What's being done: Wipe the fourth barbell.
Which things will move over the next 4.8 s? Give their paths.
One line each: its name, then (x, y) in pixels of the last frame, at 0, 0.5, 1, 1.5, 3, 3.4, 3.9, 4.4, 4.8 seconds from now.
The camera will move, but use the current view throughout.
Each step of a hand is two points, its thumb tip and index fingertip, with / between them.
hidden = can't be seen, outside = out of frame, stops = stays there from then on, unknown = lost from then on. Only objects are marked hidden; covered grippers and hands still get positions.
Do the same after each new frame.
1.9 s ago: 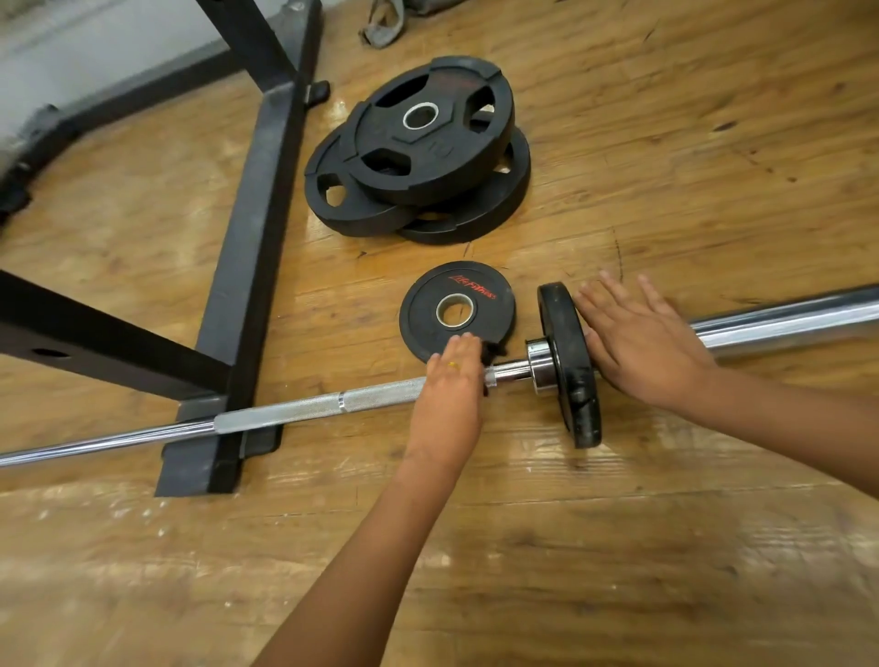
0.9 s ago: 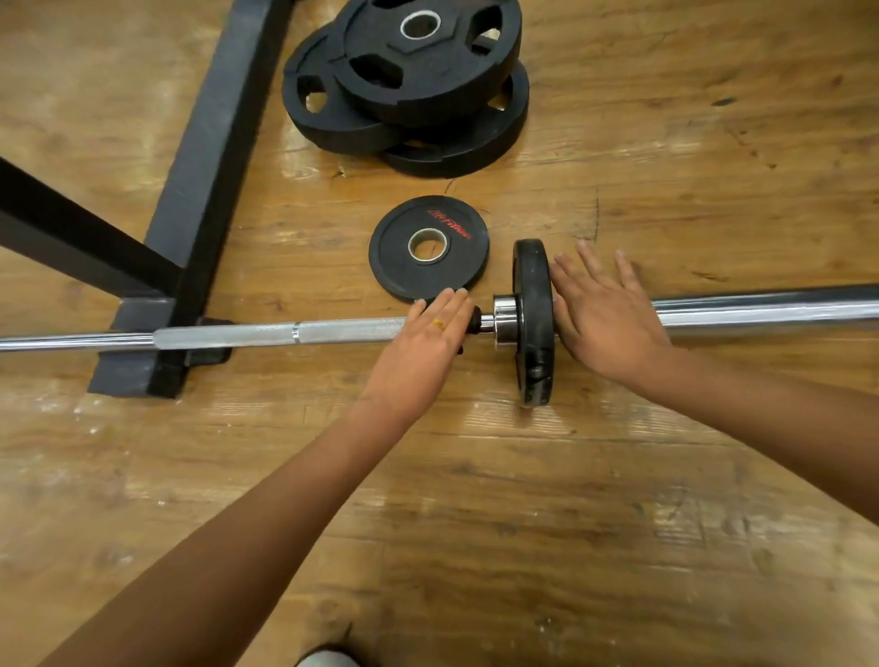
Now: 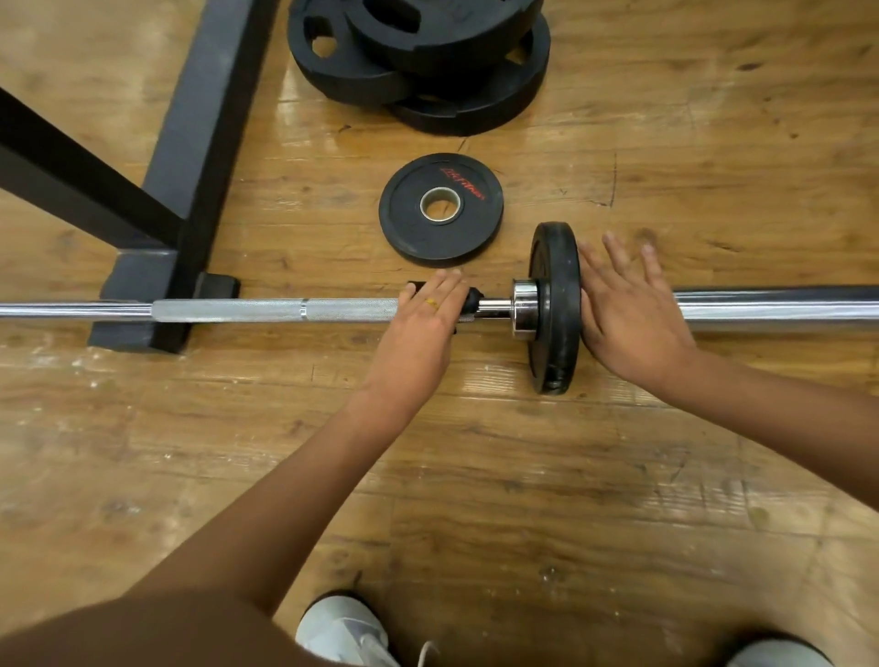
green and black cloth: (464, 300) (476, 303) (482, 305) (456, 302) (441, 296) (434, 318) (356, 329) (406, 331) (411, 323)
chrome barbell with small black plates: (41, 311) outside (33, 310) (245, 305) (67, 301) (57, 311) (49, 333) outside outside
left hand: (430, 325)/(460, 275) (434, 326)/(478, 271) (435, 330)/(479, 274) (408, 313)/(456, 266) (413, 294)/(438, 252) (424, 331)/(439, 293) (355, 354)/(365, 311) (393, 345)/(423, 297) (398, 334)/(425, 295)
right hand: (577, 289)/(578, 248) (573, 298)/(577, 256) (578, 287)/(579, 251) (569, 301)/(575, 247) (570, 303)/(575, 246) (568, 327)/(576, 267) (569, 354)/(579, 285) (526, 321)/(503, 256) (462, 345)/(443, 285)

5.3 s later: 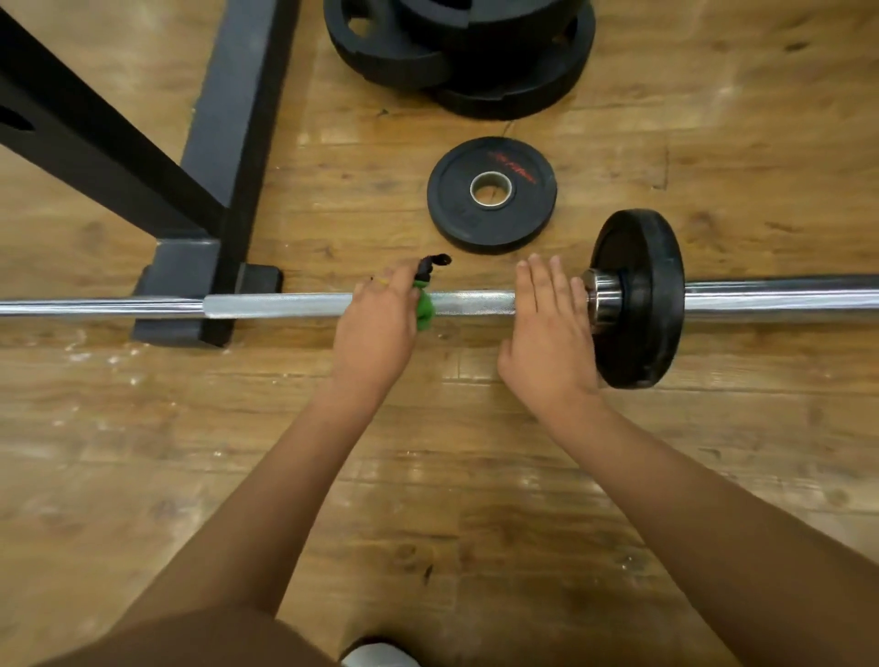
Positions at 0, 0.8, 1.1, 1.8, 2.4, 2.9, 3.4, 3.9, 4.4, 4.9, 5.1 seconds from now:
green and black cloth: (418, 293) (395, 333) (404, 331) (422, 309) (418, 284) (396, 276) (377, 295) (344, 323) (288, 352) (309, 375) (309, 384)
chrome barbell with small black plates: (76, 307) (9, 337) (19, 335) (23, 320) (52, 288) (51, 278) (32, 302) (9, 327) outside outside (17, 384)
left hand: (401, 287)/(407, 260) (389, 356)/(414, 307) (407, 376)/(428, 315) (430, 335)/(463, 285) (411, 306)/(443, 247) (406, 308)/(427, 253) (390, 331)/(403, 273) (351, 350)/(370, 293) (271, 388)/(296, 327) (295, 413)/(333, 345) (296, 424)/(331, 355)
right hand: (515, 335)/(529, 256) (493, 323)/(514, 284) (495, 326)/(513, 285) (494, 306)/(511, 274) (492, 267)/(509, 237) (489, 255)/(508, 228) (483, 280)/(502, 246) (425, 305)/(442, 272) (396, 336)/(416, 302) (382, 369)/(387, 328) (384, 380)/(386, 335)

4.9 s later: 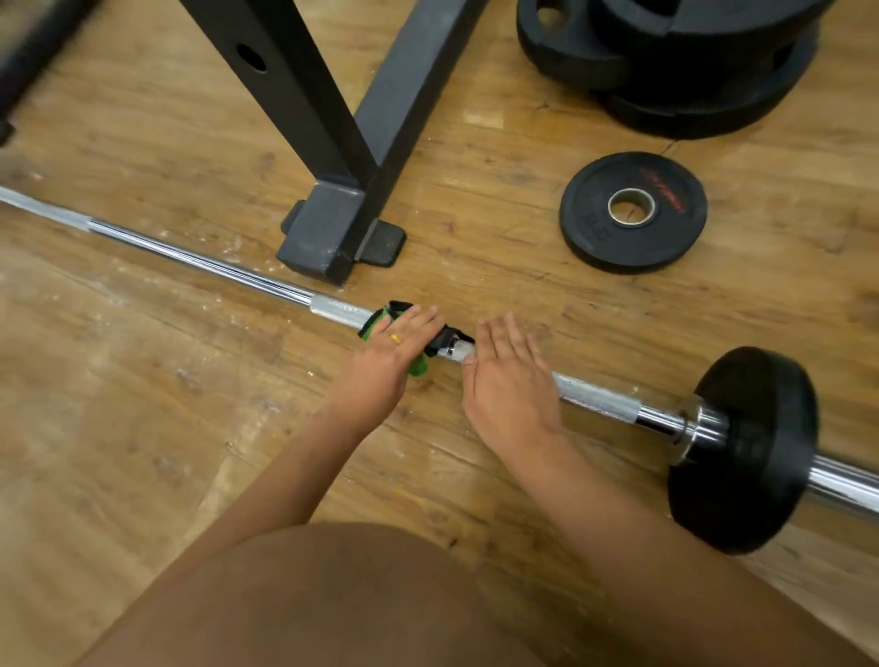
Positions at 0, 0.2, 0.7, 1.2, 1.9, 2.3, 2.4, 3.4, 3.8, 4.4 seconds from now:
green and black cloth: (405, 334) (403, 341) (394, 354) (367, 343) (362, 327) (367, 327) (331, 312) (284, 344) (283, 333) (227, 301)
chrome barbell with small black plates: (192, 260) (207, 270) (200, 281) (170, 267) (172, 271) (169, 272) (167, 271) (132, 301) (128, 289) (172, 291)
left hand: (384, 363)/(434, 315) (382, 372)/(429, 322) (362, 364)/(421, 327) (345, 366)/(403, 331) (347, 338)/(391, 305) (353, 348)/(393, 308) (327, 330)/(356, 288) (281, 361)/(306, 319) (273, 357)/(301, 314) (226, 313)/(249, 284)
right hand: (472, 349)/(486, 314) (471, 360)/(483, 320) (444, 366)/(464, 329) (443, 360)/(470, 336) (449, 345)/(482, 317) (453, 340)/(488, 313) (453, 339)/(487, 311) (436, 403)/(466, 364) (364, 375)/(392, 335) (286, 332)/(319, 304)

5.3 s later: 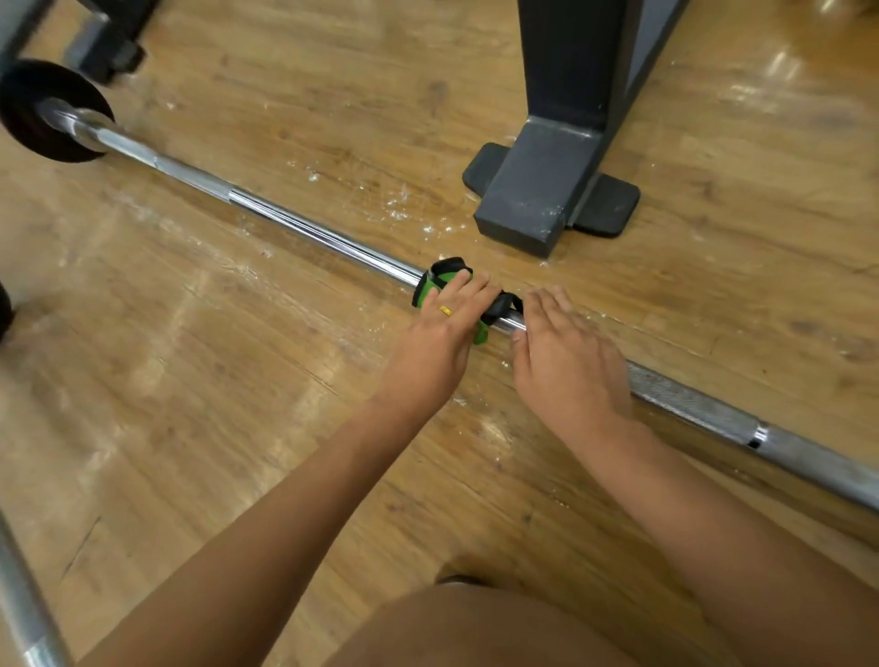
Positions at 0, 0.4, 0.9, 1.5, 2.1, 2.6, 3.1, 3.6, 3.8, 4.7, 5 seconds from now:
green and black cloth: (457, 296) (482, 296) (434, 252) (473, 255) (446, 248) (450, 269) (406, 284) (410, 323) (406, 330) (430, 313) (440, 301)
chrome barbell with small black plates: (385, 264) (383, 252) (379, 230) (390, 220) (385, 225) (377, 240) (362, 268) (361, 305) (360, 310) (381, 289) (388, 277)
left hand: (460, 326)/(492, 282) (484, 322)/(514, 278) (442, 263)/(464, 228) (481, 263)/(504, 227) (458, 253)/(480, 219) (453, 291)/(479, 250) (416, 307)/(429, 263) (420, 349)/(435, 302) (414, 355)/(431, 307) (438, 323)/(462, 288) (443, 309)/(467, 278)
right hand: (520, 324)/(535, 283) (529, 318)/(539, 278) (538, 293)/(551, 265) (555, 279)/(581, 247) (552, 285)/(578, 244) (540, 306)/(565, 259) (521, 359)/(548, 303) (497, 415)/(526, 344) (488, 421)/(522, 349) (499, 394)/(541, 315) (500, 377)/(543, 297)

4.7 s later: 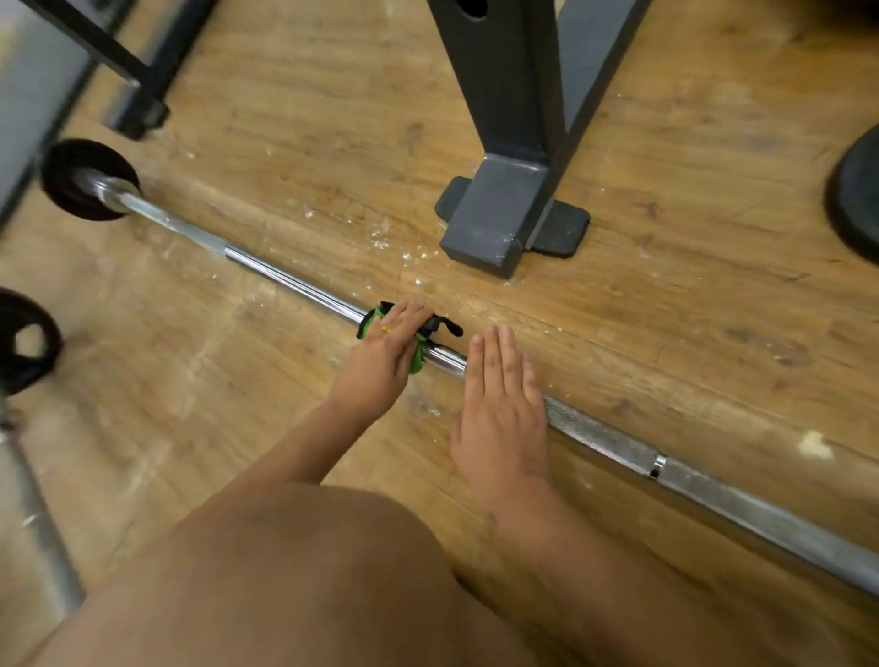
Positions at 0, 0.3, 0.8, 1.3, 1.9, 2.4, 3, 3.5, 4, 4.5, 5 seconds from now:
green and black cloth: (398, 331) (407, 321) (390, 301) (352, 283) (336, 276) (343, 286) (318, 305) (317, 318) (331, 306) (334, 269) (336, 242)
chrome barbell with small black plates: (350, 314) (356, 303) (349, 287) (338, 279) (338, 282) (335, 287) (323, 312) (319, 325) (329, 309) (349, 277) (359, 253)
left hand: (405, 341)/(426, 308) (409, 328)/(430, 299) (399, 314)/(419, 285) (361, 291)/(378, 261) (346, 284)/(359, 252) (348, 297)/(367, 269) (325, 319)/(333, 287) (324, 336)/(334, 303) (335, 318)/(352, 290) (339, 280)/(356, 251) (342, 253)/(358, 225)
right hand: (455, 402)/(487, 331) (455, 387)/(489, 315) (443, 360)/(470, 298) (406, 344)/(414, 287) (410, 335)/(418, 282) (410, 354)/(415, 292) (386, 385)/(394, 322) (371, 399)/(382, 338) (387, 379)/(394, 314) (404, 337)/(417, 272) (404, 296)/(421, 235)

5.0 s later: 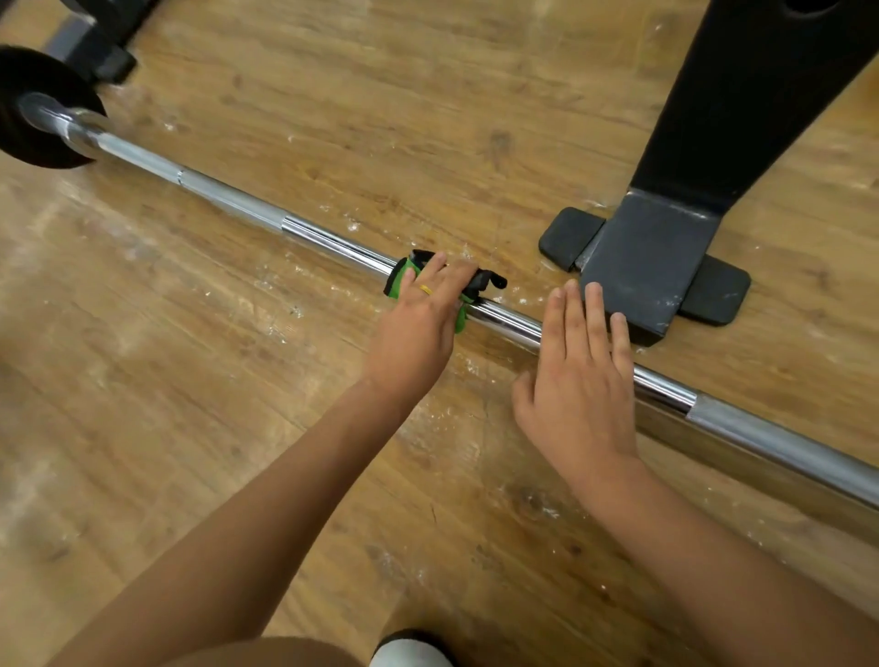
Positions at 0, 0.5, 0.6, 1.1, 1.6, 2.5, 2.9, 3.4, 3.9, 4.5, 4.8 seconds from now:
green and black cloth: (434, 285) (407, 258) (358, 237) (378, 253) (338, 232) (284, 209) (290, 216) (253, 211) (208, 230) (199, 240) (188, 232)
chrome barbell with small black plates: (470, 304) (473, 289) (473, 290) (492, 302) (460, 289) (462, 285) (453, 295) (453, 330) (412, 349) (381, 350) (387, 345)
left hand: (443, 301)/(467, 265) (407, 272)/(436, 239) (365, 249)/(384, 216) (371, 270)/(396, 219) (334, 249)/(357, 211) (289, 217)/(309, 185) (290, 220)/(306, 197) (261, 218)/(277, 201) (218, 243)/(209, 216) (215, 253)/(183, 225) (205, 243)/(184, 212)
right hand: (532, 368)/(567, 291) (489, 336)/(504, 256) (466, 321)/(473, 243) (453, 337)/(444, 246) (421, 317)/(398, 242) (393, 295)/(350, 225) (388, 304)/(337, 236) (375, 324)/(337, 265) (354, 360)/(321, 309) (305, 300)/(274, 265) (243, 265)/(276, 240)

